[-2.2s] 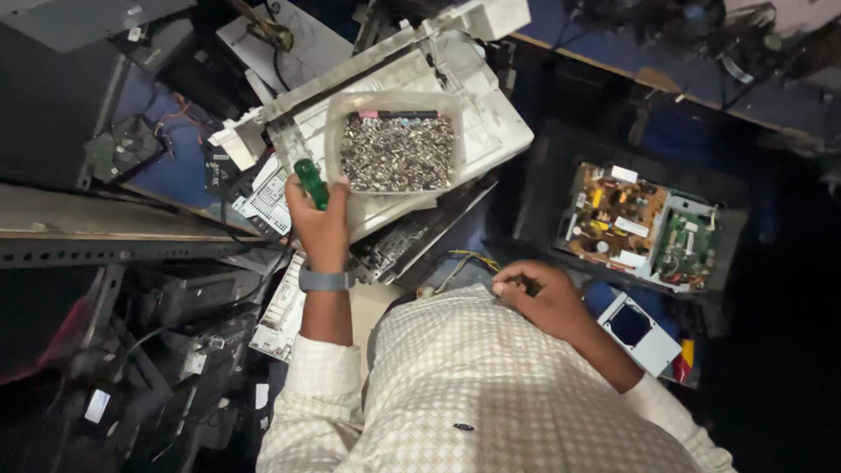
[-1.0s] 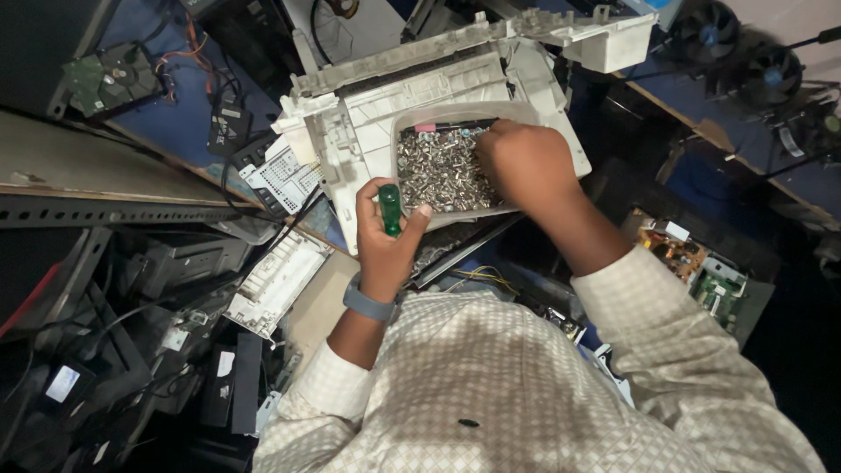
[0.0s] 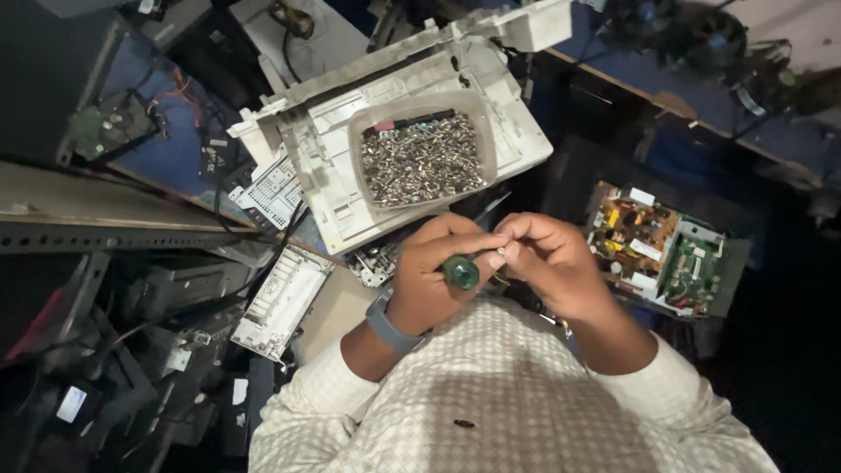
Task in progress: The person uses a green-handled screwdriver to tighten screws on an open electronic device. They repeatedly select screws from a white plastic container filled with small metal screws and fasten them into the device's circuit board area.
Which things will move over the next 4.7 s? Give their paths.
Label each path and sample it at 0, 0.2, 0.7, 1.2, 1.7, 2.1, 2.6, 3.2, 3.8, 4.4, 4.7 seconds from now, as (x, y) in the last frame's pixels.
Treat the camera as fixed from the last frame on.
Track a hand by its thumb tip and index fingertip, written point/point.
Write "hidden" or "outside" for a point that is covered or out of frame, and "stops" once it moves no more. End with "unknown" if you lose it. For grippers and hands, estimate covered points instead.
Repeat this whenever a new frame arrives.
green-handled screwdriver: (460, 273) (465, 279) (494, 350) (543, 341) (755, 373) (784, 372) (784, 358) (776, 347) (726, 347) (708, 348) (684, 340)
small metal screw: (502, 250) (513, 272) (548, 333) (572, 352) (588, 325) (616, 330) (632, 333) (634, 330) (607, 315) stops
left hand: (499, 259)/(500, 236) (513, 277)/(517, 265) (546, 344)/(551, 327) (566, 363)/(575, 354) (584, 329)/(586, 314) (607, 335)/(611, 327) (624, 338)/(627, 329) (626, 336)/(630, 329) (599, 322)/(601, 316) (590, 330)/(601, 324) (593, 326)/(598, 320)
right hand: (510, 247)/(501, 249) (520, 271)/(511, 275) (550, 327)/(539, 324) (583, 384)/(594, 332) (825, 404)/outside outside outside outside (783, 367)/(805, 355) (725, 365)/(744, 350) (694, 357)/(696, 335)

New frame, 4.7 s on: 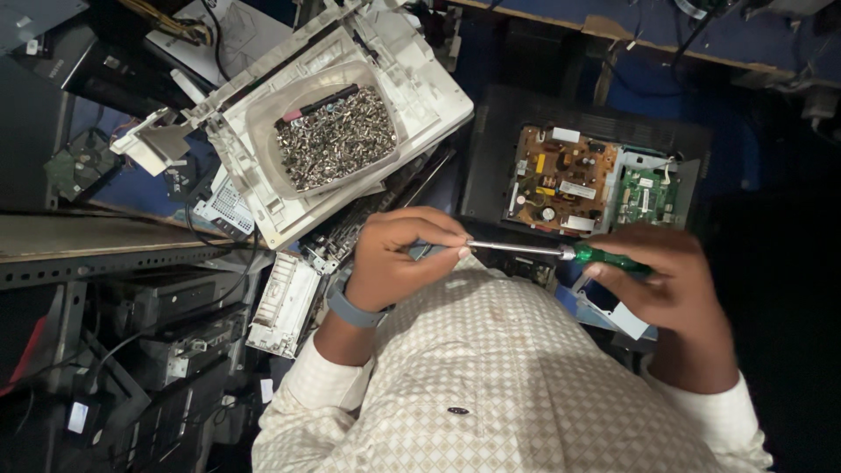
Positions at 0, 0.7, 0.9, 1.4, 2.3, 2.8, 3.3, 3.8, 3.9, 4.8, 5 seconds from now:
green-handled screwdriver: (578, 252) (545, 224) (511, 244) (484, 246) (467, 234) (476, 241) (472, 250) stops
small metal screw: (468, 242) (354, 206) (299, 169) hidden hidden hidden hidden hidden hidden hidden hidden
small metal screw: hidden hidden hidden hidden hidden (317, 126) (315, 160) (312, 150) hidden hidden hidden
left hand: (460, 251)/(460, 243) (350, 204)/(340, 205) (297, 175)/(289, 169) (302, 152)/(297, 148) (325, 133)/(328, 134) (312, 138)/(304, 131) (304, 164)/(316, 144) (301, 149)/(297, 127) (288, 137)/(278, 118) (339, 105)/(345, 100) (344, 106)/(348, 99)
right hand: (590, 267)/(588, 244) (561, 240)/(555, 235) (524, 254)/(520, 250) (499, 258)/(496, 255) (480, 246)/(479, 245) (489, 252)/(487, 253) (484, 261)/(483, 254) stops

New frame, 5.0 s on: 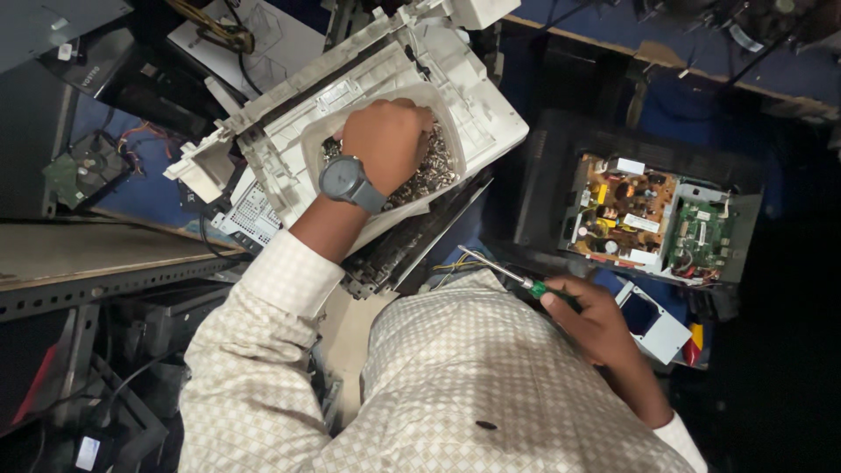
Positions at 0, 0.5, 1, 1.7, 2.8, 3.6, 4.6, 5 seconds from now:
green-handled screwdriver: (531, 285) (540, 291) (568, 310) (570, 311) (681, 319) (744, 328) (647, 232) (637, 219)
small metal screw: hidden hidden (454, 258) (478, 275) (576, 290) (654, 331) hidden hidden
left hand: (417, 138)/(422, 132) (431, 187)/(435, 178) (445, 253)/(454, 252) (470, 275)/(480, 268) (564, 292)/(576, 282) (574, 216)/(584, 203) (586, 216)/(586, 186) (607, 214)/(612, 199)
right hand: (547, 301)/(542, 293) (556, 308)/(551, 298) (584, 324)/(588, 303) (583, 327)/(587, 309) (698, 326)/(742, 316) (751, 336)/(786, 316) (644, 245)/(641, 207) (635, 232)/(633, 204)

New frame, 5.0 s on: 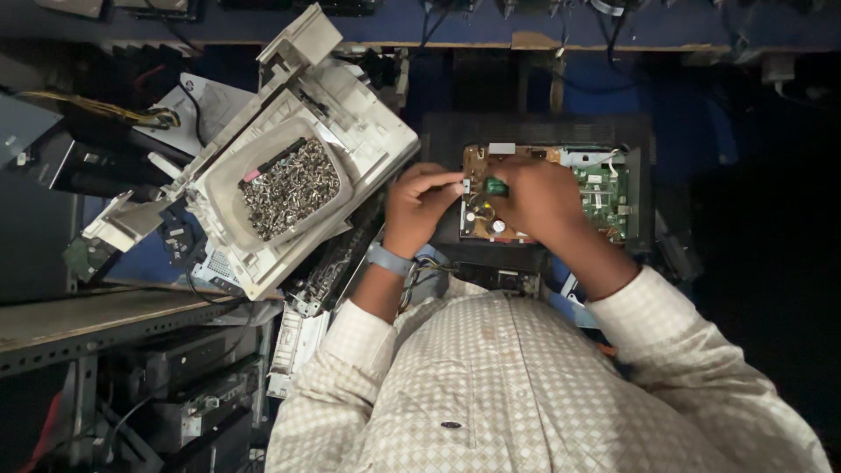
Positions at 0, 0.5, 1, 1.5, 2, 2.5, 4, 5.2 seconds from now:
green-handled screwdriver: (493, 188) (494, 190) (496, 190) (497, 191) (497, 192) (496, 191) (478, 181) (628, 239)
left hand: (460, 190)/(459, 175) (468, 193)/(467, 179) (463, 183)/(466, 174) (465, 194)/(474, 181) (461, 194)/(469, 180) (467, 189)/(470, 175) (466, 190)/(463, 178) (358, 193)/(357, 192)
right hand: (494, 200)/(485, 176) (498, 204)/(487, 183) (497, 203)/(486, 180) (497, 203)/(487, 181) (497, 202)/(487, 183) (497, 201)/(488, 180) (478, 193)/(471, 175) (593, 227)/(600, 217)

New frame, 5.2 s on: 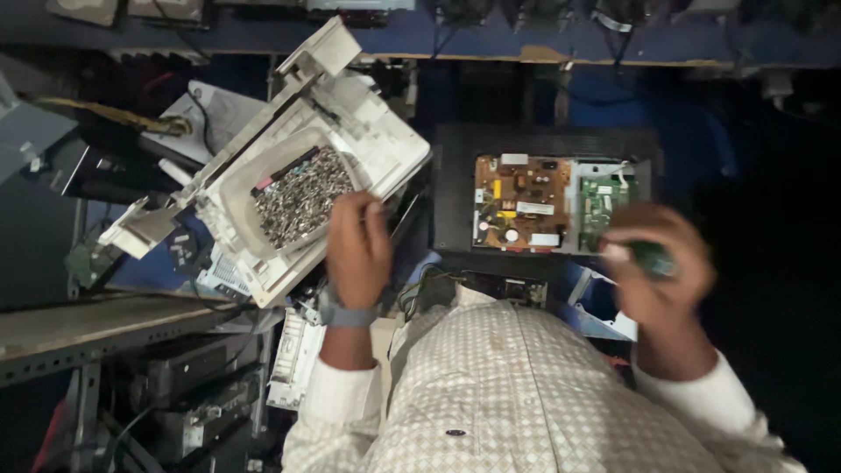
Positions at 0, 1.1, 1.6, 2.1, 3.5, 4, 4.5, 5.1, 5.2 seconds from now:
green-handled screwdriver: (647, 258) (460, 304) (453, 287) (452, 290) (461, 290) (462, 291) stops
left hand: (374, 206)/(373, 204) (258, 215)/(256, 213) (267, 214)/(265, 213) (269, 211)/(268, 212) (311, 163)/(314, 157) (308, 163)/(307, 151) (297, 196)/(285, 192) (286, 200)/(280, 185) (281, 199)/(276, 184)
right hand: (611, 245)/(618, 235) (441, 313)/(438, 307) (432, 296)/(432, 290) (433, 299)/(433, 292) (441, 300)/(440, 294) (444, 300)/(443, 294) stops

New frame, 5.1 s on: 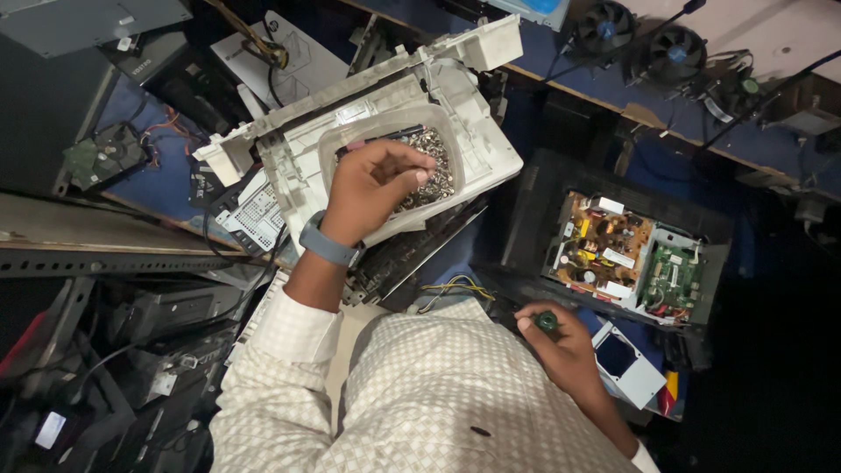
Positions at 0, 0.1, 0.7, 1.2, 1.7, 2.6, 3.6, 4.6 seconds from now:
green-handled screwdriver: (544, 321) (545, 320) (543, 317) (543, 313) (539, 308) (545, 311) (613, 378) (607, 373)
small metal screw: hidden hidden hidden hidden hidden hidden (470, 250) (496, 282)
left hand: (420, 177)/(421, 160) (419, 176)/(420, 159) (413, 172)/(412, 142) (383, 175)/(403, 151) (425, 185)/(438, 179) (447, 186)/(445, 182) (458, 245)/(471, 248) (485, 274)/(493, 276)
right hand: (522, 323)/(521, 317) (523, 322)/(521, 317) (522, 320)/(521, 314) (521, 318)/(522, 311) (518, 317)/(518, 313) (523, 318)/(523, 314) (603, 401)/(605, 362) (654, 451)/(650, 395)

